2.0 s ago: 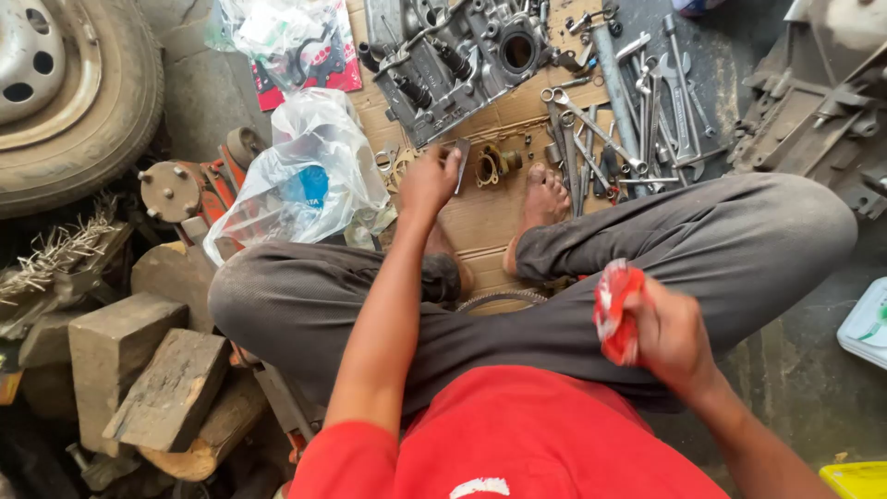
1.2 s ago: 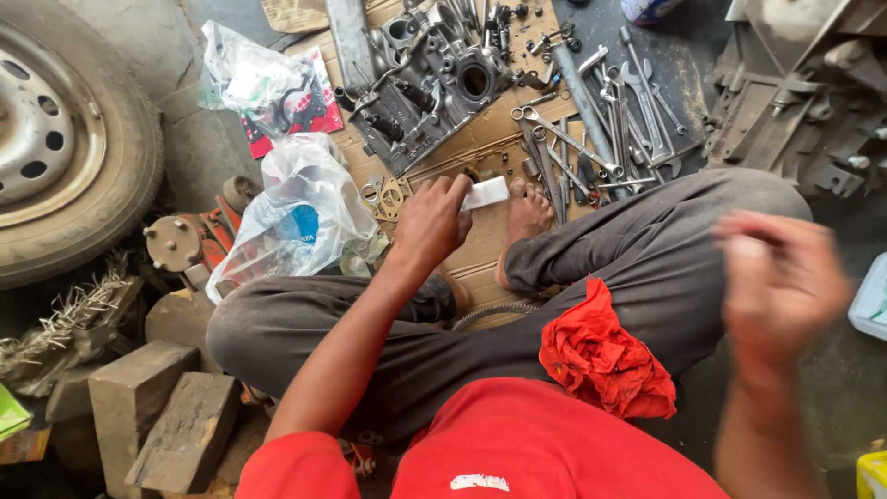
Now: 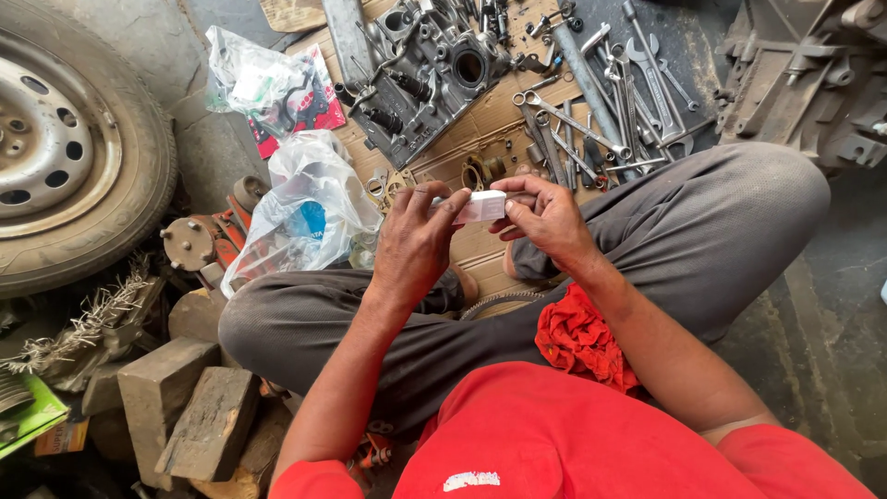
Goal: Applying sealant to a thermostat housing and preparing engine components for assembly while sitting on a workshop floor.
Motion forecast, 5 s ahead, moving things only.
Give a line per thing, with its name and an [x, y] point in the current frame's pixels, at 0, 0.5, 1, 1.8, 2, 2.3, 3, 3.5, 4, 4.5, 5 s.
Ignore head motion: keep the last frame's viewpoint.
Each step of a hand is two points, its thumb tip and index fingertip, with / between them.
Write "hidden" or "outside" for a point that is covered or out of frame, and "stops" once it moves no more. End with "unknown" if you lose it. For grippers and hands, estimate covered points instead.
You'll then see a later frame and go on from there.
small white carton: [471, 207] [483, 219] [477, 221] [483, 221] [484, 219] [482, 222] [469, 226] [473, 225] [456, 224] [361, 196] [203, 190]
white sealant tube: hidden hidden hidden hidden hidden hidden hidden hidden hidden [444, 197] [408, 187]
left hand: [460, 221]/[465, 191] [478, 226]/[484, 195] [485, 233]/[474, 208] [496, 230]/[482, 212] [491, 228]/[483, 212] [485, 229]/[476, 208] [481, 239]/[475, 209] [479, 235]/[475, 212] [462, 239]/[450, 202] [376, 212]/[341, 184] [212, 191]/[161, 193]
right hand: [510, 201]/[497, 187] [505, 208]/[492, 201] [500, 215]/[490, 204] [495, 221]/[486, 207] [491, 219]/[485, 209] [502, 212]/[490, 208] [487, 225]/[472, 209] [478, 221]/[478, 224] [516, 203]/[498, 204] [500, 205]/[494, 217] [481, 234]/[476, 231]

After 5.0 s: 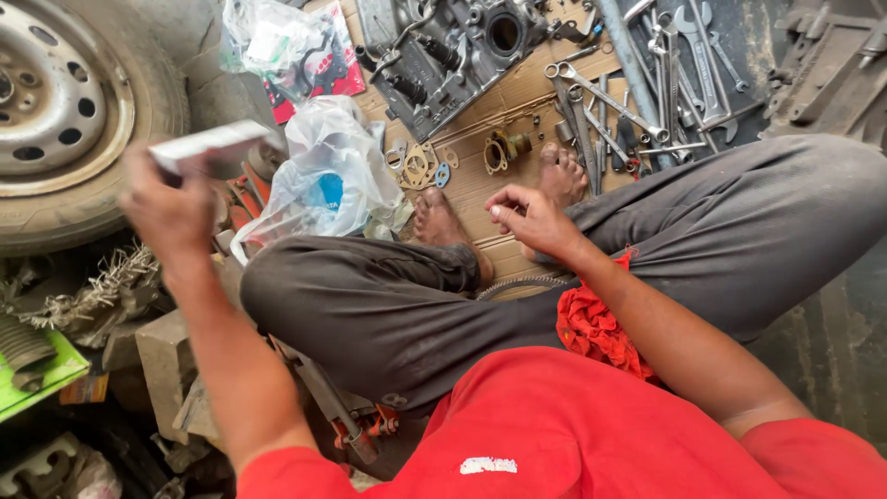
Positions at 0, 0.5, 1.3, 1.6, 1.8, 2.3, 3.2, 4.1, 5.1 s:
small white carton: [211, 147] [240, 97] stops
white sealant tube: [424, 154] [376, 137] [388, 141] [316, 151] [242, 171] [475, 168] [482, 163] [489, 159] [410, 115]
small white tube cap: hidden hidden hidden hidden [238, 163] [487, 162] [498, 163] [503, 153] [480, 154]
left hand: [220, 148]/[167, 147] [288, 298]/[278, 276] [385, 154]/[371, 153] [334, 151]/[317, 142] [267, 174]/[248, 155] [482, 193]/[462, 167] [481, 173]/[468, 167] [489, 173]/[480, 152] [417, 124]/[409, 100]
right hand: [496, 208]/[490, 205] [357, 313]/[352, 218] [500, 276]/[481, 242] [535, 202]/[528, 168] [521, 186]/[512, 160] [492, 155]/[495, 182] [499, 158]/[492, 158] [505, 150]/[504, 141] [476, 154]/[477, 143]

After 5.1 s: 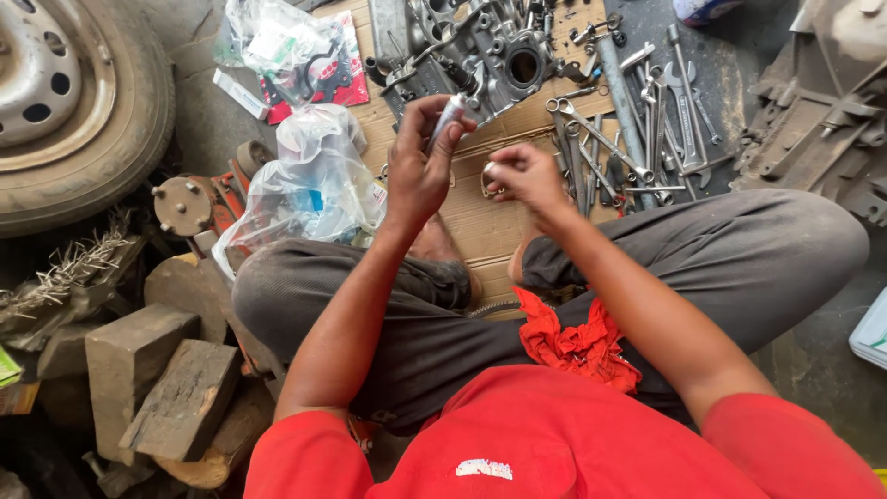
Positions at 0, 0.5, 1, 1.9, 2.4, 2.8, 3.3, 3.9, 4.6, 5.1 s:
red cloth rag: [575, 345] [575, 345] [575, 345] [575, 345] [575, 345] [530, 187] [491, 272] stops
white sealant tube: [446, 121] [465, 124] [557, 123] [575, 69] [571, 73] [588, 74] [612, 59] [654, 93] [659, 88] [650, 121]
small white tube cap: [491, 169] [462, 189] [438, 206] stops
brass-colored thermostat housing: hidden hidden hidden [511, 158] [507, 163] [507, 163] [507, 163] [507, 163] [537, 171] [551, 164]
tan three-hole ring gasket: hidden hidden hidden [507, 153] hidden hidden hidden [503, 190] [503, 190] hidden
left hand: [462, 126]/[455, 104] [474, 134]/[459, 120] [558, 138]/[548, 123] [502, 156]/[488, 155] [504, 182]/[497, 164] [514, 173]/[499, 176] [494, 205]/[488, 214] [461, 168]/[454, 157] [550, 183]/[536, 153] [546, 191]/[558, 136]
right hand: [493, 167]/[494, 157] [491, 145]/[470, 166] [588, 118]/[557, 126] [590, 78]/[594, 75] [568, 86]/[578, 73] [587, 66]/[587, 57] [614, 47]/[608, 36] [660, 88]/[648, 65] [662, 94]/[660, 84] [668, 117]/[647, 114]

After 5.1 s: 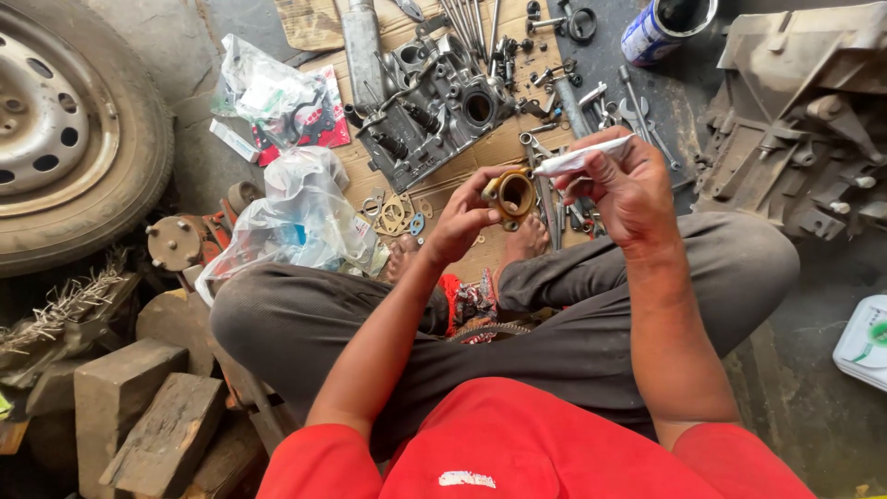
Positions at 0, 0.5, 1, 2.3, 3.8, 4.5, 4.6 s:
white sealant tube: [583, 155] [550, 169] [560, 165] [568, 166] [561, 175] stops
brass-colored thermostat housing: [513, 194] [515, 207] [514, 205] [508, 193] [505, 169] [519, 176] [520, 178]
left hand: [504, 218]/[515, 169] [488, 219]/[517, 189] [487, 217]/[516, 189] [480, 207]/[511, 174] [485, 187]/[502, 156] [511, 194]/[516, 164] [513, 198]/[518, 167]
right hand: [596, 152]/[582, 149] [548, 167]/[546, 162] [552, 163]/[553, 158] [556, 165]/[566, 160] [549, 173]/[560, 167] [539, 181]/[555, 174] [542, 180]/[555, 171]

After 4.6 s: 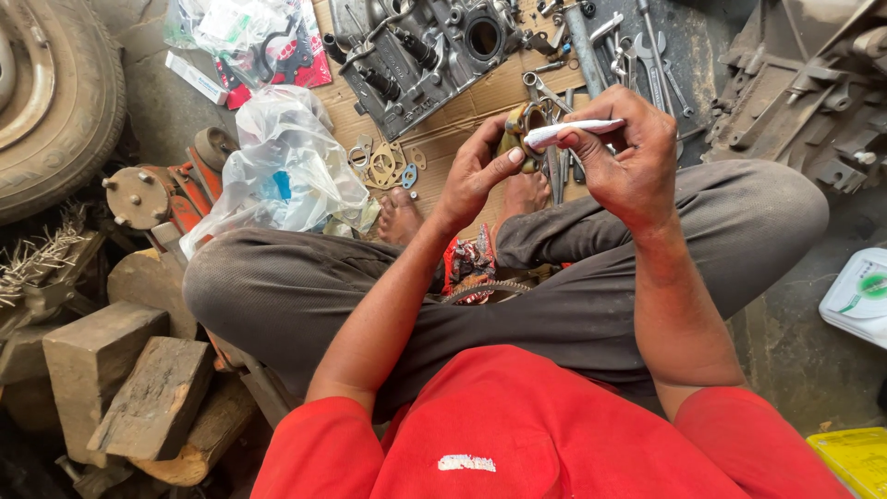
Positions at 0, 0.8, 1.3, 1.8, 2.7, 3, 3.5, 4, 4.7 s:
white sealant tube: [572, 132] [632, 63] [504, 139] [488, 152] hidden hidden hidden hidden hidden
brass-colored thermostat housing: [523, 129] [495, 114] [325, 79] [401, 111] [424, 144] [440, 150] [435, 148] stops
left hand: [518, 153]/[523, 116] [482, 141]/[493, 102] [320, 127]/[313, 53] [382, 151]/[389, 89] [376, 121]/[430, 137] [403, 120]/[438, 154] [396, 118]/[430, 156] [391, 118]/[433, 151] [391, 117]/[432, 149]
right hand: [557, 132]/[572, 122] [657, 53]/[643, 51] [506, 140]/[510, 125] [483, 146]/[499, 148] [500, 124]/[432, 117] [475, 143]/[435, 146] [514, 119]/[445, 137] [526, 105]/[440, 128] [523, 114]/[454, 145]

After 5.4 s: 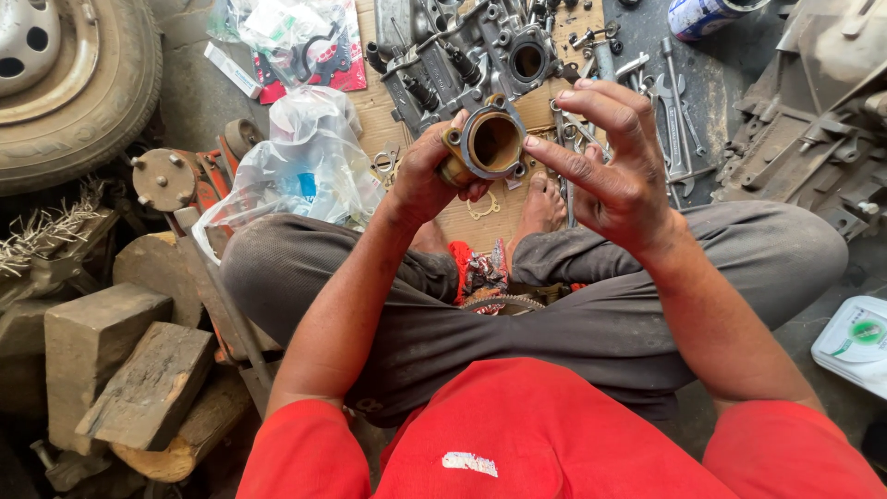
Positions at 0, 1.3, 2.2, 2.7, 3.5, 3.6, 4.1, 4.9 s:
brass-colored thermostat housing: [489, 143] [493, 133] [496, 136] [493, 133] [498, 122] [500, 121] stops
left hand: [453, 113]/[491, 148] [452, 108]/[495, 136] [457, 110]/[493, 142] [452, 111]/[491, 142] [454, 114]/[499, 109] [454, 115]/[497, 104] [471, 126]/[494, 99] [480, 139]/[494, 92]
right hand: [590, 150]/[527, 145] [585, 152]/[532, 142] [595, 151]/[537, 146] [570, 166]/[537, 159] [545, 177]/[521, 151] [548, 179]/[520, 153] [550, 183]/[522, 150] [542, 183]/[521, 155]

